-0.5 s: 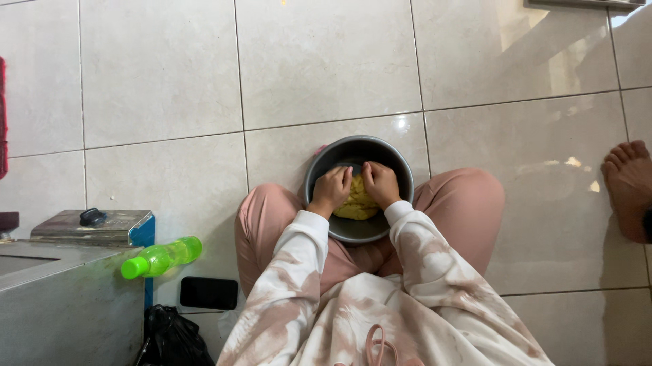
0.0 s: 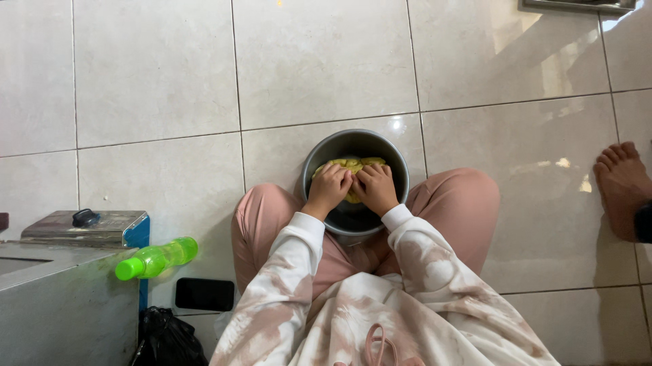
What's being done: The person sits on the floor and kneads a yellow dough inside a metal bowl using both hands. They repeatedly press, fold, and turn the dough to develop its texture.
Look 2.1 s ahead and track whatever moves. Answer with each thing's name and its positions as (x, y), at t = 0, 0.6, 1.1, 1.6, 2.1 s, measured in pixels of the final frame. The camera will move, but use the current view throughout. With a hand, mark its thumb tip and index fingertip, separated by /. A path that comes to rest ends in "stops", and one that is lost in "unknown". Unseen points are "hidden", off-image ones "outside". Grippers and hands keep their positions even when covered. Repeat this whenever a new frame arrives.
left hand: (350, 172)/(345, 180) (312, 170)/(322, 166) (307, 171)/(323, 165) (375, 174)/(374, 168) (385, 191)/(380, 173)
right hand: (353, 175)/(362, 186) (323, 192)/(324, 168) (327, 193)/(334, 175) (397, 159)/(402, 140) (394, 160)/(395, 146)

